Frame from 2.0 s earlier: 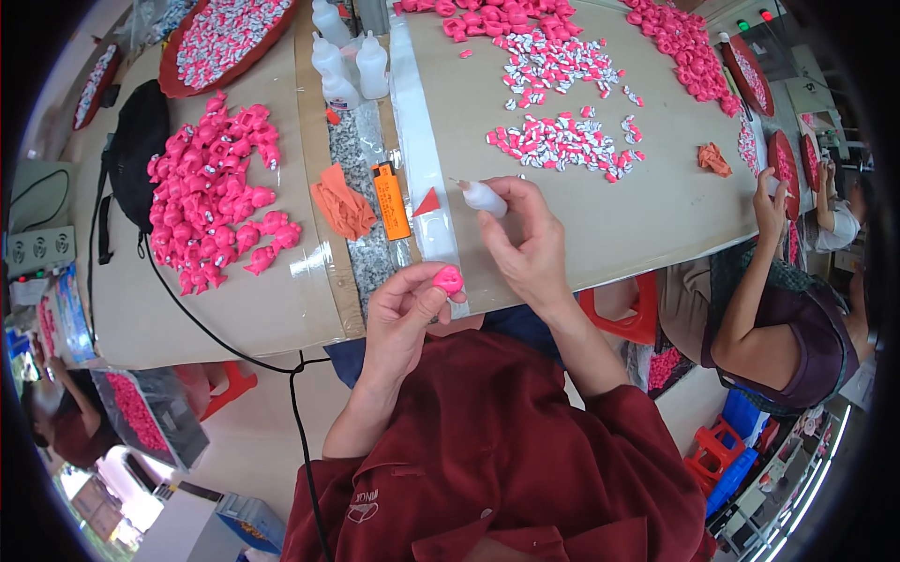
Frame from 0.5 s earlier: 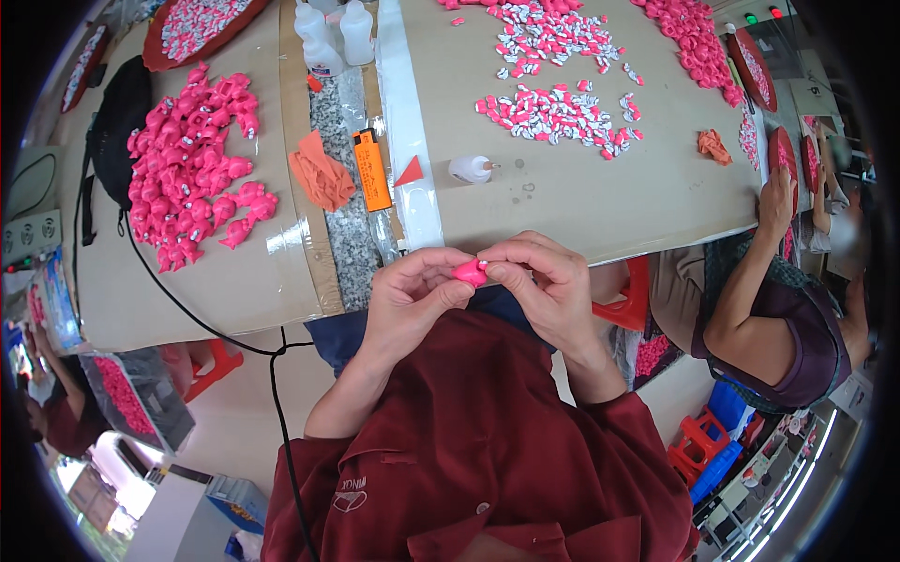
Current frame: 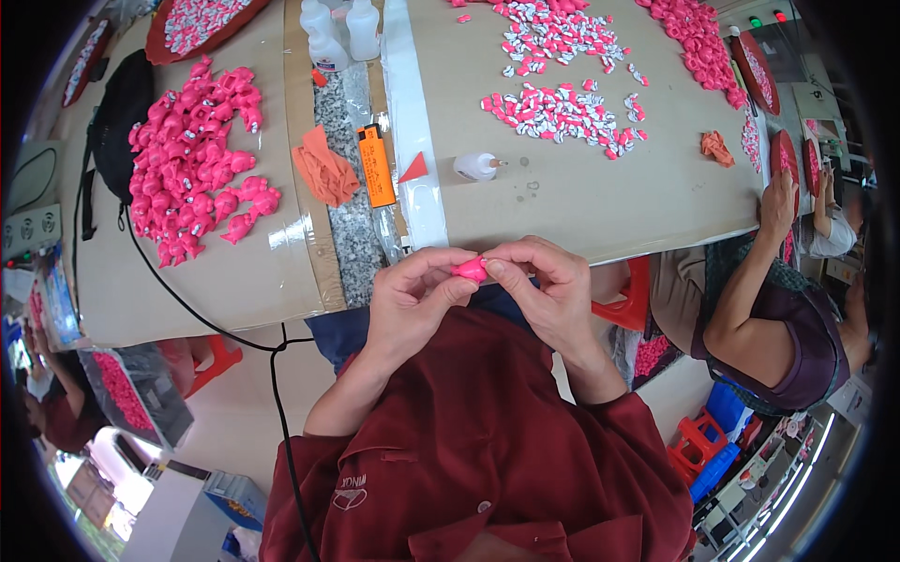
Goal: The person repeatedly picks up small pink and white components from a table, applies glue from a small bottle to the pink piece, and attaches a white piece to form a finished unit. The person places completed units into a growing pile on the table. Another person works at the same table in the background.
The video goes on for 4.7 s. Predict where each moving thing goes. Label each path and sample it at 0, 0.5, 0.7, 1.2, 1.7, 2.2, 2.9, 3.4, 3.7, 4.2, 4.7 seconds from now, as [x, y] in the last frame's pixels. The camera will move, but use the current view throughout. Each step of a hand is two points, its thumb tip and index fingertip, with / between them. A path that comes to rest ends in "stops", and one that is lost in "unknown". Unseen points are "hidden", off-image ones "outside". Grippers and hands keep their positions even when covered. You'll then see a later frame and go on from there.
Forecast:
small plastic glue bottle: [477, 167] [477, 167] [477, 167] [477, 167] [477, 167] [477, 167] [477, 167] [477, 167] [477, 167] [478, 168] [502, 176]
pink plastic toy body: [470, 270] [482, 280] [485, 287] [479, 286] [473, 299] [473, 291] [473, 281] [467, 273] [386, 221] hidden hidden
small white and pink insert: [484, 263] [493, 276] [496, 284] [489, 283] [484, 299] [483, 293] [479, 283] [477, 276] hidden hidden hidden
left hand: [468, 282]/[470, 254] [471, 286]/[481, 260] [474, 289]/[487, 263] [473, 290]/[481, 264] [463, 298]/[476, 276] [467, 293]/[477, 268] [466, 284]/[473, 258] [461, 282]/[467, 247] [376, 232]/[371, 201] [199, 109]/[173, 94] [456, 1]/outside
right hand: [495, 270]/[490, 257] [507, 281]/[502, 262] [504, 285]/[498, 280] [498, 288]/[497, 282] [491, 304]/[492, 297] [494, 293]/[491, 290] [495, 280]/[489, 278] [489, 275]/[480, 267] [497, 252]/[497, 231] [472, 187]/[486, 155] [485, 187]/[506, 162]

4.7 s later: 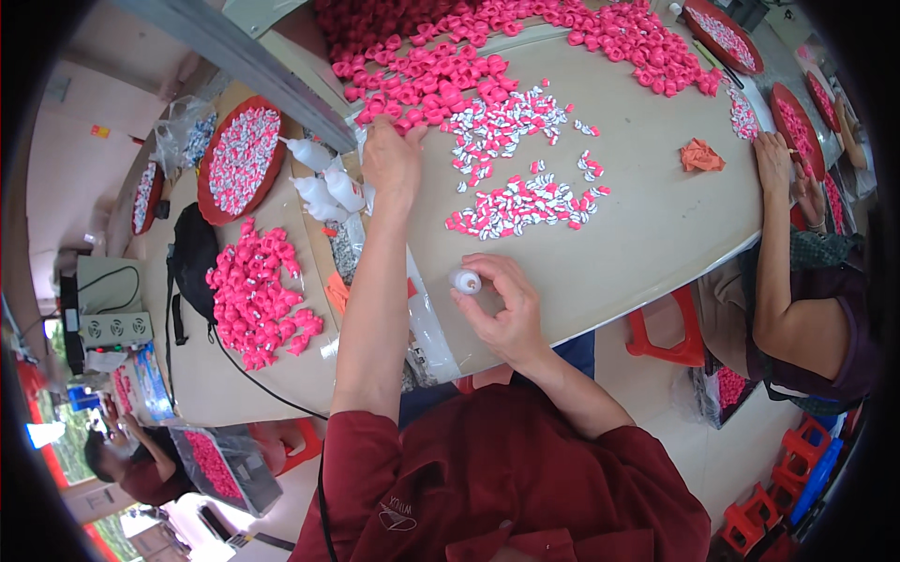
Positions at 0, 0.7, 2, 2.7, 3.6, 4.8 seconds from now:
small plastic glue bottle: [465, 282] [506, 341] [506, 362] [455, 288] [501, 350] [462, 288]
pink plastic toy body: hidden [442, 341] [439, 346] [433, 345] [421, 339] [449, 348]
left hand: [416, 128]/[391, 121] [445, 354]/[435, 320] [438, 356]/[435, 335] [439, 362]/[431, 345] [430, 354]/[420, 337] [446, 359]/[447, 337]
right hand: [462, 291]/[472, 268] [495, 353]/[505, 316] [495, 371]/[504, 341] [459, 302]/[460, 276] [505, 360]/[501, 331] [507, 235]/[505, 222]

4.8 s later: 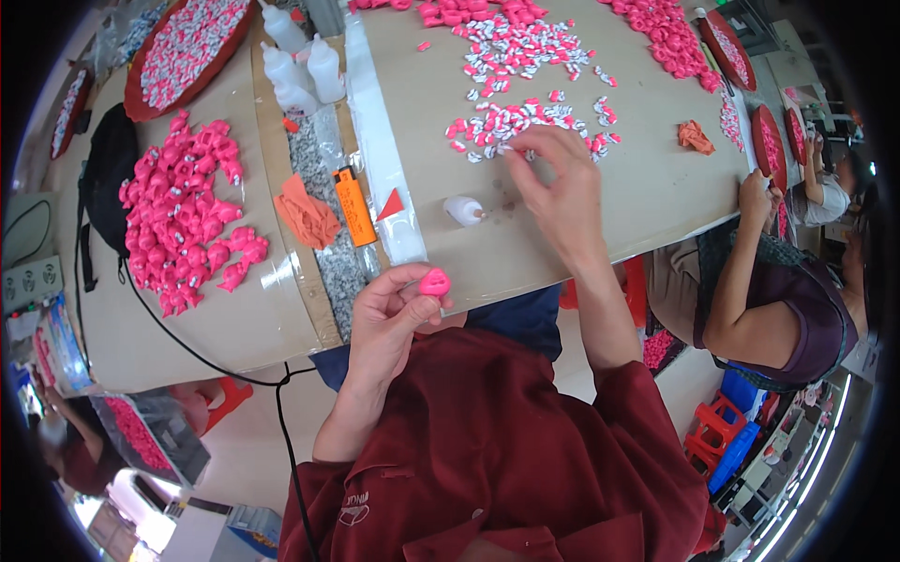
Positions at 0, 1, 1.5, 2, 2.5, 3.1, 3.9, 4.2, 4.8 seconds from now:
pink plastic toy body: [435, 284] [464, 304] [471, 315] [472, 316] [467, 313] [468, 314] [467, 322] [471, 341] [492, 490]
small white and pink insert: [503, 148] [469, 293] [480, 307] [482, 314] [477, 311] [476, 312] [479, 332] [480, 341] [500, 506]
left hand: [432, 298]/[431, 271] [455, 312]/[456, 291] [461, 323]/[466, 304] [465, 322]/[471, 299] [461, 319]/[466, 298] [459, 318]/[467, 297] [459, 326]/[467, 305] [458, 344]/[470, 328] [474, 493]/[483, 506]
right hand: [516, 159]/[518, 144] [483, 307]/[476, 290] [487, 324]/[485, 305] [491, 315]/[490, 312] [485, 312]/[486, 310] [485, 316]/[486, 309] [485, 322]/[486, 320] [486, 349]/[488, 339] [513, 491]/[515, 478]

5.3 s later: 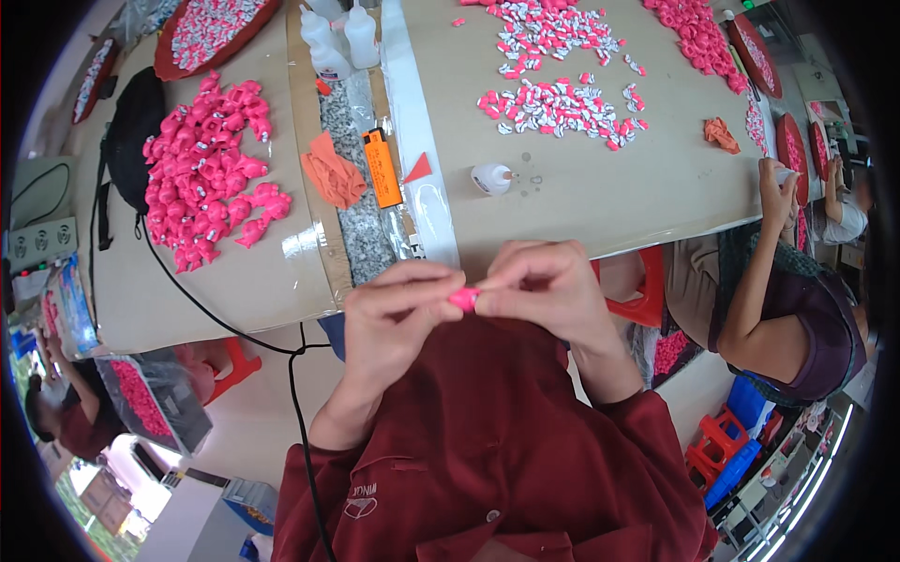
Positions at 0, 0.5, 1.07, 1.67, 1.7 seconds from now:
pink plastic toy body: [464, 299] [466, 281] [462, 265] hidden hidden
left hand: [452, 309]/[460, 287] [459, 286]/[464, 263] [456, 278]/[457, 242] [251, 157]/[232, 148] [246, 154]/[226, 146]
right hand: [487, 308]/[487, 299] [487, 276]/[485, 274] unknown

